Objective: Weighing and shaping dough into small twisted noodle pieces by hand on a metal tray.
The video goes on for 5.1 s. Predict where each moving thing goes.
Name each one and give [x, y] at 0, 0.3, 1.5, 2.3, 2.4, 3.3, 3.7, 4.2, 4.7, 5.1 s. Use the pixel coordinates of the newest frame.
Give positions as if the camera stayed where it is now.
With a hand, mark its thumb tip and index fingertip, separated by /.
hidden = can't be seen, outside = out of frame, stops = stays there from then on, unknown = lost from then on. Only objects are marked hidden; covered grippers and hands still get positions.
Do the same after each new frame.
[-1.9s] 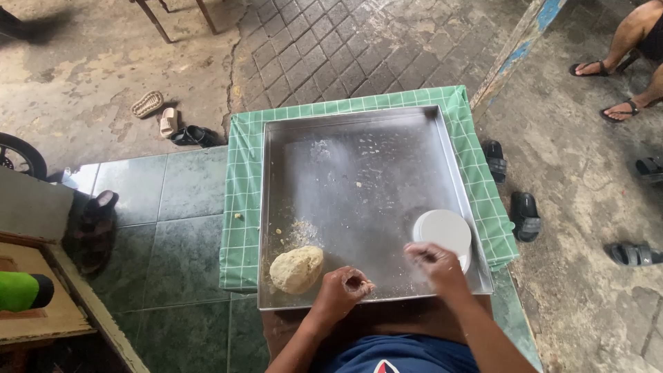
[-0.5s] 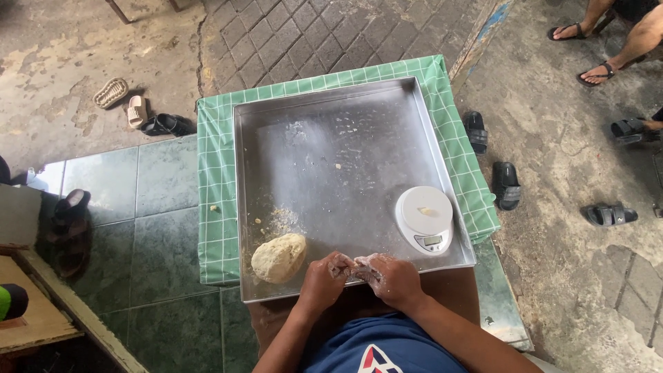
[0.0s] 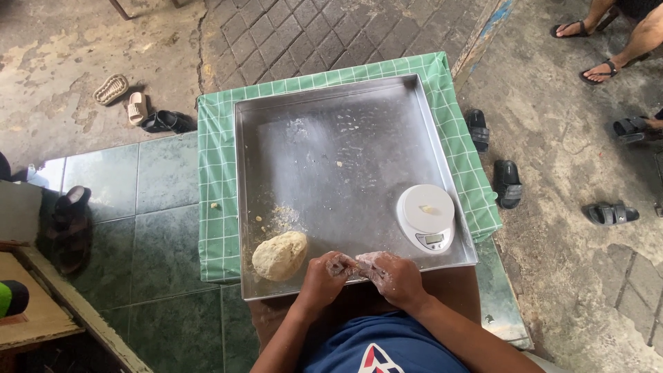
small dough piece: [428, 209] [428, 209] [385, 213] [340, 221] stops
small dough piece: hidden hidden [357, 269] [350, 261] [351, 261] [433, 205] stops
right hand: [366, 270]/[364, 258] [365, 271]/[363, 261] [386, 214]/[384, 210] [354, 260]/[352, 255] [354, 259]/[352, 255] [437, 208]/[431, 208] [443, 217]/[431, 205] [363, 261]/[359, 251] [359, 263]/[358, 261] [361, 267]/[364, 266]

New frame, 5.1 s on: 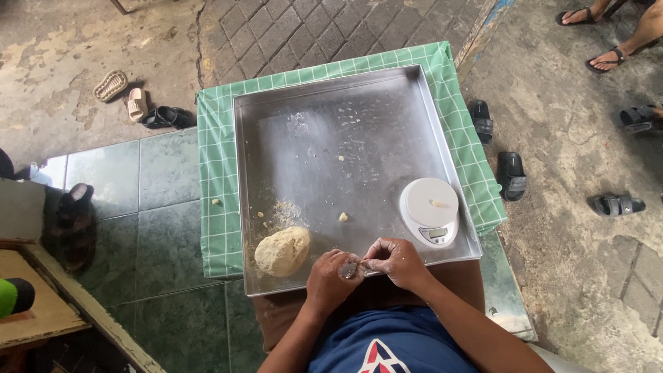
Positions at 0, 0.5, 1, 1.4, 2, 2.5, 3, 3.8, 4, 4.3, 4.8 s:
small dough piece: [438, 203] [436, 204] [436, 204] [438, 203] [438, 203] [438, 203] [434, 204] [449, 202] [444, 208] [443, 202] [435, 217]
right hand: [365, 263]/[368, 262] [448, 208]/[439, 199] [448, 206]/[440, 201] [376, 257]/[372, 248] [375, 265]/[380, 266] [374, 268]/[378, 266] [432, 210]/[435, 205] [445, 206]/[446, 190] [444, 206]/[438, 208] [448, 204]/[434, 201] [435, 210]/[431, 217]

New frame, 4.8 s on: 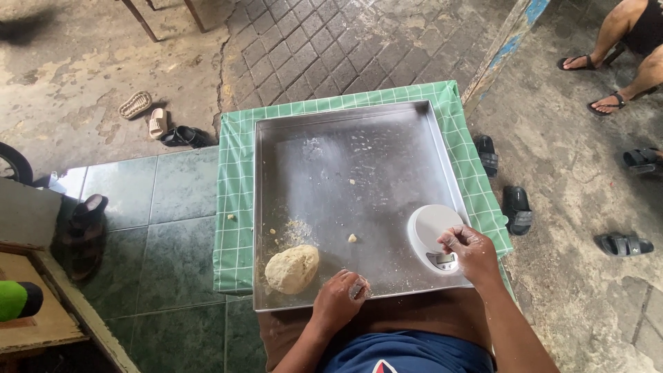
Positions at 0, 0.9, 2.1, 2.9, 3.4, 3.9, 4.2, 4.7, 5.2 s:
small dough piece: [444, 241] [445, 227] stops
right hand: [444, 235]/[440, 241] [452, 233]/[442, 225] [371, 286]/[377, 289] [373, 283]/[370, 282] [376, 280]/[375, 285] [424, 253]/[424, 243] [446, 229]/[448, 224] [478, 231]/[470, 222] [487, 235]/[475, 225]

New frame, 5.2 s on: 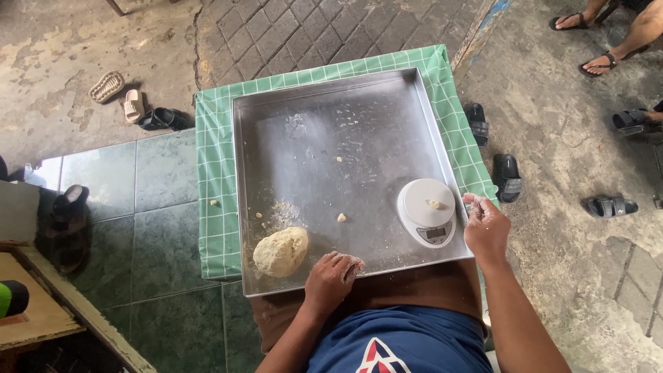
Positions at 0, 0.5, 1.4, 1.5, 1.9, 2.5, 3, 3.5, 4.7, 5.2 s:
small dough piece: [435, 204] [435, 204] [435, 204] [435, 204] [443, 197] [437, 192] [434, 193] [425, 200] [425, 199] [448, 195]
left hand: [359, 262]/[355, 265] [360, 262]/[354, 266] [360, 262]/[353, 266] [360, 262]/[355, 266] [361, 262]/[354, 267] [360, 263]/[354, 267] [360, 263]/[354, 268] [360, 263]/[353, 268] [359, 263]/[354, 266] [319, 254]/[319, 248]
right hand: [477, 207]/[465, 197] [477, 207]/[464, 198] [463, 213]/[445, 195] [442, 210]/[434, 194] [447, 201]/[441, 194] [439, 196]/[438, 192] [444, 198]/[435, 191] [431, 204]/[426, 196] [429, 201]/[424, 192] [443, 202]/[444, 192]

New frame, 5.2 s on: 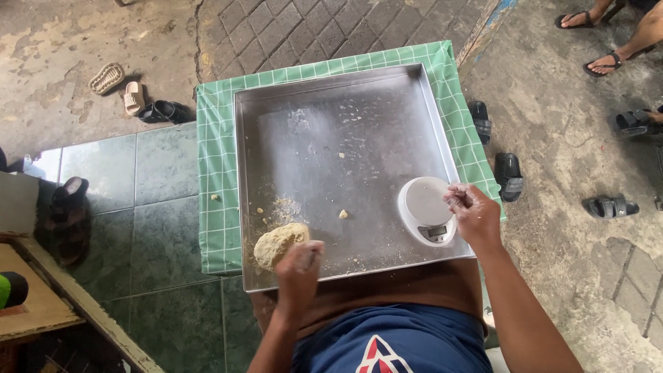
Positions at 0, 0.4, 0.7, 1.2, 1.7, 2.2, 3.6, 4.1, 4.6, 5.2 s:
small dough piece: [343, 214] [343, 214] [343, 214] [343, 214] [342, 218] [344, 258] hidden hidden hidden hidden
small dough piece: [452, 194] [454, 200] [434, 215] [395, 233] [390, 234] [389, 235] [376, 219] hidden hidden hidden
left hand: [321, 251]/[321, 244] [287, 239]/[284, 240] [308, 248]/[282, 234] [320, 246]/[299, 211] [327, 230]/[338, 218] [344, 257]/[342, 248] [332, 251]/[339, 239] [336, 252]/[341, 252] [331, 254]/[340, 241] [337, 249]/[340, 245]
right hand: [446, 200]/[448, 190] [457, 198]/[454, 188] [439, 208]/[433, 212] [389, 239]/[388, 230] [395, 241]/[385, 227] [389, 238]/[383, 230] [378, 227]/[371, 213] [353, 200]/[358, 174] [381, 220]/[359, 199] [319, 166]/[336, 133]

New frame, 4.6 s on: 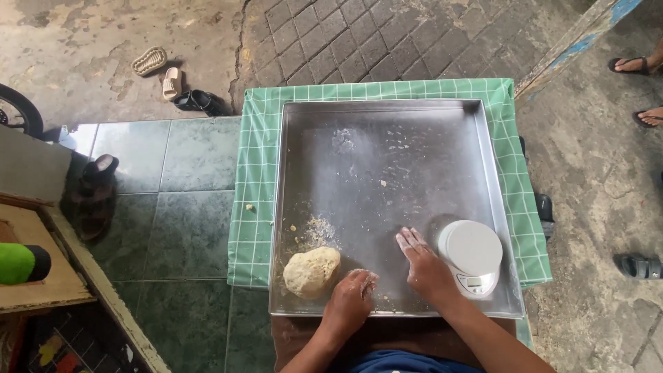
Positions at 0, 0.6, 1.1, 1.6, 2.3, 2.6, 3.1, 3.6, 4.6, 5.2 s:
left hand: [365, 292]/[375, 279] [372, 287]/[375, 283] [372, 286]/[376, 283] [374, 286]/[377, 280] [373, 285]/[376, 279] [375, 286]/[376, 281] [373, 286]/[375, 283] [372, 287]/[373, 288] [373, 282]/[376, 278] [395, 262]/[400, 238]
right hand: [419, 261]/[399, 236] [363, 195]/[383, 162] [366, 215]/[378, 180] [368, 228]/[379, 190] [358, 215]/[371, 174] [367, 259]/[371, 210] [364, 267]/[368, 214] [368, 269]/[364, 223] [407, 228]/[406, 245] [411, 264]/[407, 241]

